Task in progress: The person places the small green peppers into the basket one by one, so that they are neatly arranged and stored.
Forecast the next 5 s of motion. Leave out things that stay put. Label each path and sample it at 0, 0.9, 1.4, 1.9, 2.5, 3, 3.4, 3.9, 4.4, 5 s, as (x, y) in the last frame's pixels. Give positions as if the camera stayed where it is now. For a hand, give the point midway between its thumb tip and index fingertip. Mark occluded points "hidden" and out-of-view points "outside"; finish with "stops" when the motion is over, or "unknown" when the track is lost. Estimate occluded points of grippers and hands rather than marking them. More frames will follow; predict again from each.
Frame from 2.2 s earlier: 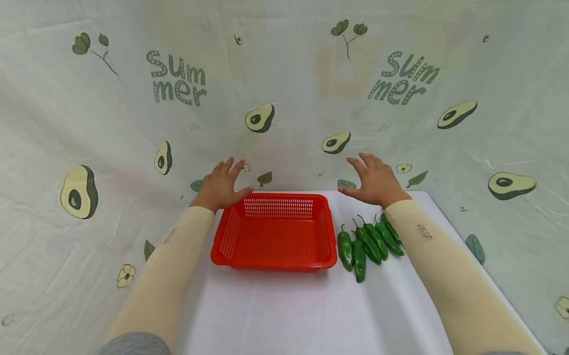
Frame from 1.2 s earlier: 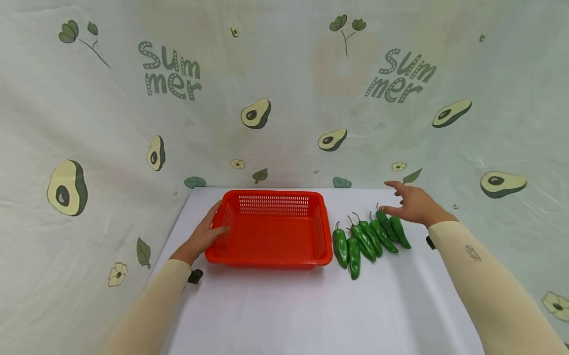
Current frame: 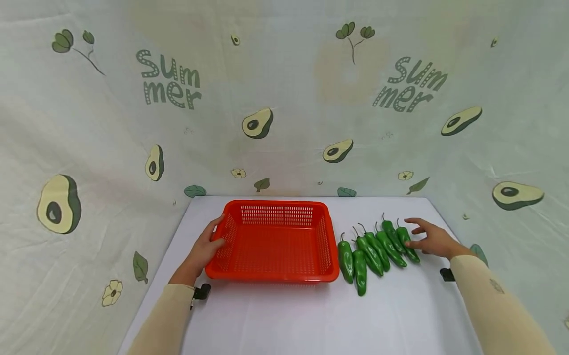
small green pepper: (408, 244) (410, 245) (410, 245) (413, 245) (403, 230) (375, 218) (349, 212) (317, 207) (287, 211) (262, 221)
right hand: (411, 235) (410, 241) (411, 241) (415, 239) (406, 223) (376, 209) (349, 204) (316, 199) (286, 204) (261, 214)

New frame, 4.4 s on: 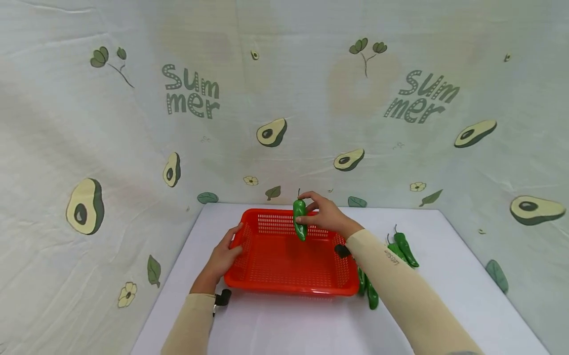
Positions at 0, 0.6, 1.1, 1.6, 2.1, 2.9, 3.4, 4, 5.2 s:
small green pepper: (300, 219) (275, 228) (266, 240) (262, 248) (259, 252) stops
right hand: (299, 211) (274, 221) (262, 233) (259, 241) (257, 245) (256, 246) (256, 244) (280, 236) (399, 237)

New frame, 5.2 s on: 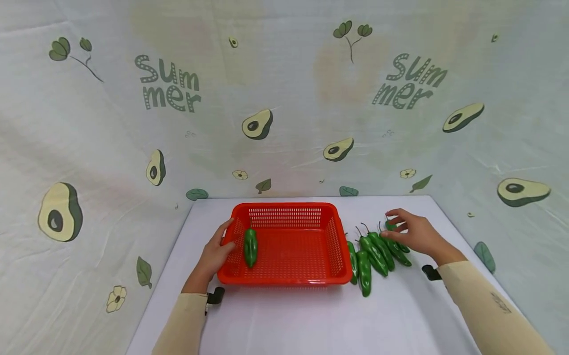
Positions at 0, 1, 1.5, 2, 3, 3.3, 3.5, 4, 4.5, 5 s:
small green pepper: (396, 236) (396, 236) (397, 235) (397, 236) (399, 238) (403, 238) (404, 237) (404, 236) (392, 223) (366, 212)
right hand: (389, 227) (404, 231) (402, 229) (401, 230) (403, 232) (406, 232) (408, 231) (408, 230) (395, 216) (368, 205)

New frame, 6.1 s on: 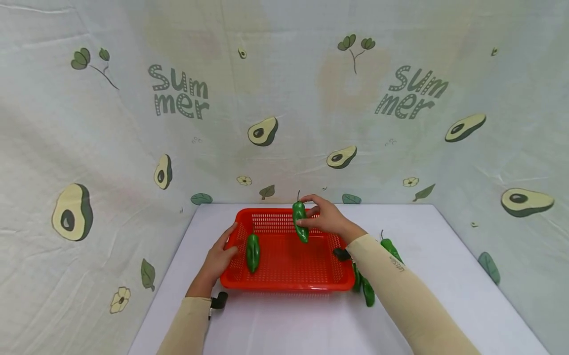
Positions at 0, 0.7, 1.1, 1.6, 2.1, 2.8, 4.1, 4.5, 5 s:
small green pepper: (300, 222) (271, 230) (267, 237) (266, 245) (267, 251) (266, 255) stops
right hand: (299, 214) (270, 223) (264, 230) (264, 240) (265, 246) stops

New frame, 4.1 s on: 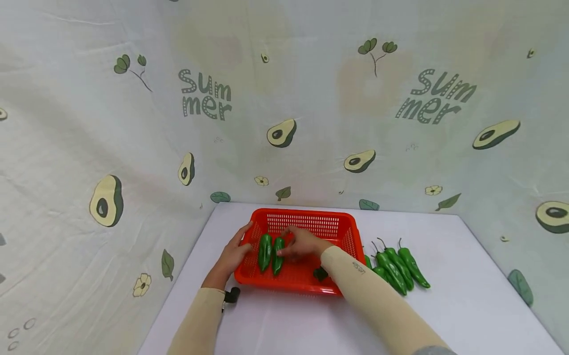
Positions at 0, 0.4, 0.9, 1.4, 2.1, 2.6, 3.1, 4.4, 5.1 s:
right hand: (281, 248) (282, 248) (281, 248) (282, 246) (318, 225) (378, 228) (412, 250) (414, 258) (418, 264)

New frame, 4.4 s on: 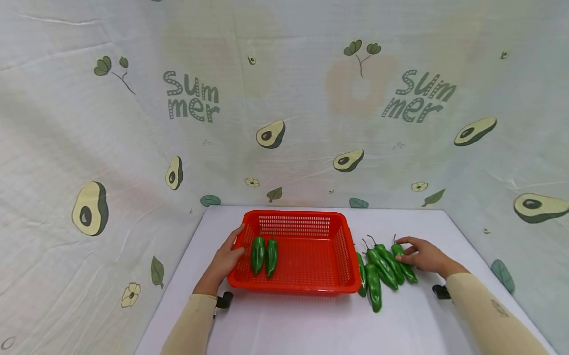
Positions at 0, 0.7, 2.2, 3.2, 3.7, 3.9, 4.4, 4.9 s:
small green pepper: (404, 263) (407, 267) (409, 265) (401, 251) (382, 238) (375, 234) (348, 229) (314, 230)
right hand: (403, 253) (407, 259) (410, 257) (403, 243) (385, 229) (377, 225) (349, 219) (314, 221)

